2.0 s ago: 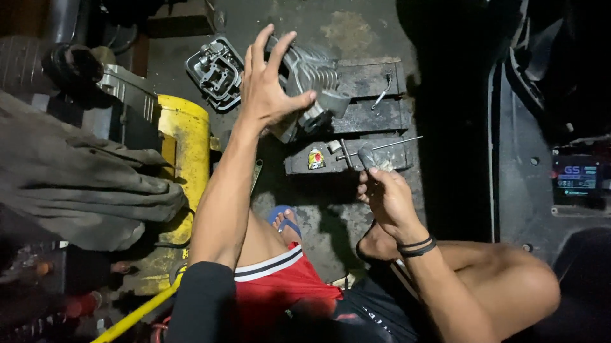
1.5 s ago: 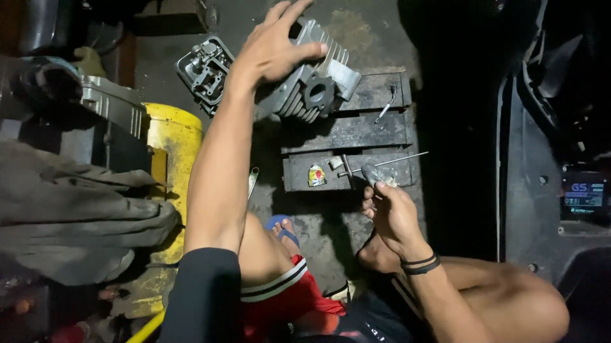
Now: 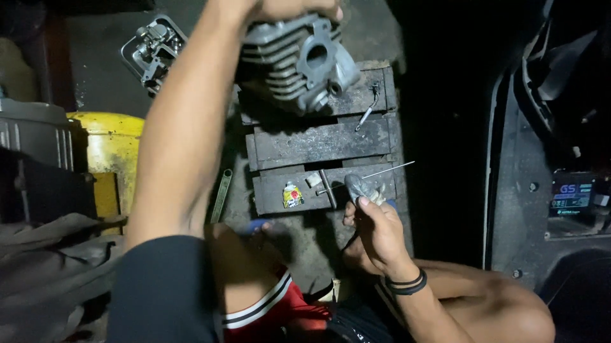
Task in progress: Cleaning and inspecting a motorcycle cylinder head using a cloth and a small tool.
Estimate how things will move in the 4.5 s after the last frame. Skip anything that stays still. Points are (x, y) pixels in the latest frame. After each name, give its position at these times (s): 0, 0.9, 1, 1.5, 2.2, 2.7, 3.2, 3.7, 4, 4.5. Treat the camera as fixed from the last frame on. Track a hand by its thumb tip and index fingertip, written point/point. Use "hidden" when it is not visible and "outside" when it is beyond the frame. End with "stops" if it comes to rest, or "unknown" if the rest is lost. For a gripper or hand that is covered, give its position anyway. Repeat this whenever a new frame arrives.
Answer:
finned metal cylinder head: hidden (293, 93) (289, 94) (293, 96) (301, 98) (302, 101) (303, 102) (300, 93) (301, 93) (303, 96)
small gray cloth: (363, 190) (333, 137) (329, 139) (331, 149) (329, 144) (336, 154) (331, 150) (335, 146) (333, 144) (337, 150)
right hand: (362, 197)/(354, 210) (325, 157)/(344, 166) (321, 160)/(342, 166) (327, 171)/(346, 178) (323, 167)/(340, 172) (332, 176)/(348, 182) (324, 169)/(340, 176) (328, 174)/(346, 180) (324, 171)/(341, 177) (325, 174)/(330, 175)

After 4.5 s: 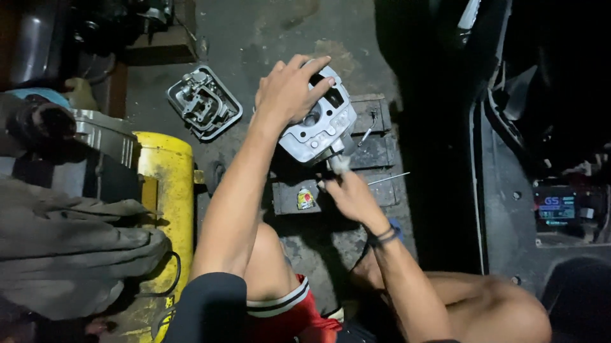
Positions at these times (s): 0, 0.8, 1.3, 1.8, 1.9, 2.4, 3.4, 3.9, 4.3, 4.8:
finned metal cylinder head: (310, 112) (309, 116) (308, 111) (306, 121) (309, 117) (307, 112) (306, 115) (269, 212) stops
small gray cloth: (339, 165) (332, 164) (335, 161) (334, 171) (335, 165) (333, 162) (333, 165) (337, 185) (332, 184) (342, 170)
left hand: (330, 84)/(325, 61) (326, 82)/(323, 62) (325, 84)/(321, 64) (327, 80)/(323, 67) (329, 81)/(324, 67) (328, 81)/(323, 68) (327, 84)/(324, 69) (483, 274)/(462, 258) (388, 249)/(392, 228) (305, 138)/(317, 111)
right hand: (329, 184)/(334, 187) (340, 165)/(345, 181) (352, 164)/(345, 177) (374, 156)/(354, 188) (371, 155)/(352, 190) (370, 153)/(343, 183) (374, 158)/(349, 190) (378, 183)/(355, 216) (373, 181)/(351, 217) (358, 179)/(355, 193)

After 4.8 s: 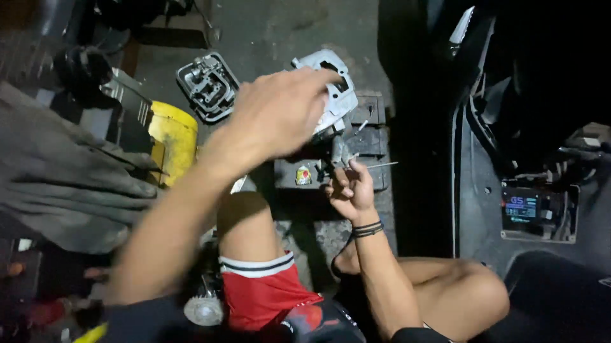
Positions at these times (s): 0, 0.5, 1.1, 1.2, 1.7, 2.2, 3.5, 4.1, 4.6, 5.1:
finned metal cylinder head: (327, 92) (319, 85) (324, 73) (324, 63) (321, 73) (318, 72) (323, 71) (324, 79) (322, 74) (321, 83)
left hand: (318, 103)/(330, 83) (331, 96)/(326, 82) (329, 89)/(328, 75) (330, 89)/(328, 75) (329, 94)/(329, 80) stops
right hand: (354, 163)/(351, 174) (344, 148)/(348, 164) (356, 145)/(350, 162) (359, 150)/(354, 167) (356, 150)/(351, 169) (353, 152)/(349, 168) (320, 160)/(329, 173) (333, 162)/(341, 173) (337, 164)/(349, 173) (341, 165)/(348, 176)

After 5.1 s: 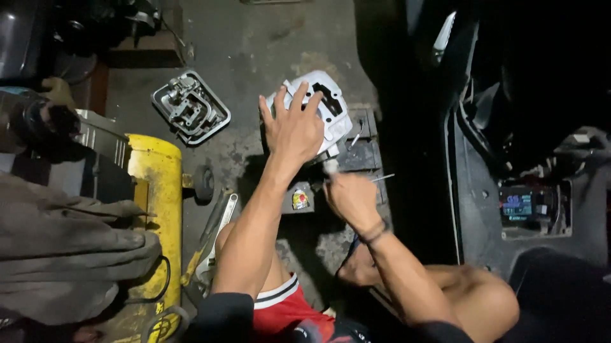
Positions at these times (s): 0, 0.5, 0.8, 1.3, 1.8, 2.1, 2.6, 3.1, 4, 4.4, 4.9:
left hand: (313, 115)/(319, 94) (311, 117)/(318, 92) (311, 119)/(319, 95) (311, 118)/(318, 96) (310, 119)/(316, 95) (308, 120)/(316, 95) (308, 120)/(317, 94) (307, 120)/(317, 95) (308, 120)/(317, 98) (308, 118)/(317, 94) (301, 120)/(312, 92)
right hand: (335, 183)/(343, 194) (325, 183)/(340, 190) (324, 185)/(339, 192) (319, 183)/(331, 189) (317, 181)/(330, 192) (314, 182)/(328, 192) (316, 187)/(327, 196) (308, 177)/(314, 176) (352, 172)/(348, 193) (360, 165)/(348, 191) (360, 166)/(345, 194)

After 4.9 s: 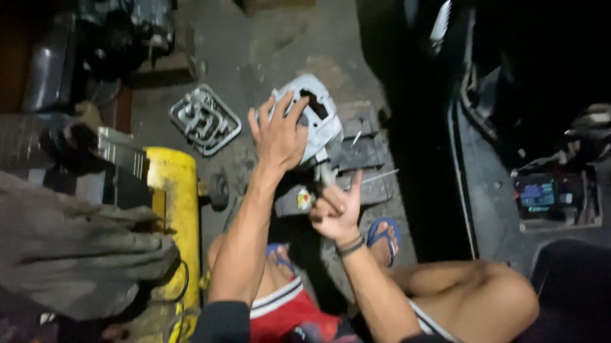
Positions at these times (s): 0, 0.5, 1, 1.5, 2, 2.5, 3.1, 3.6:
finned metal cylinder head: (302, 122) (302, 134) (294, 143) (288, 139) (284, 140) stops
small gray cloth: (326, 174) (317, 178) (306, 189) (326, 199) (347, 208) (331, 206) (298, 191) (298, 192)
left hand: (298, 131)/(306, 104) (304, 139)/(298, 113) (303, 170)/(275, 126) (300, 163)/(266, 125) (290, 156)/(261, 129) (294, 142)/(262, 130) (286, 126)/(266, 102) (286, 125)/(265, 103)
right hand: (360, 170)/(345, 198) (353, 168)/(335, 195) (340, 180)/(325, 208) (366, 201)/(345, 223) (399, 214)/(352, 206) (361, 208)/(352, 234) (320, 183)/(313, 210) (308, 195)/(314, 215)

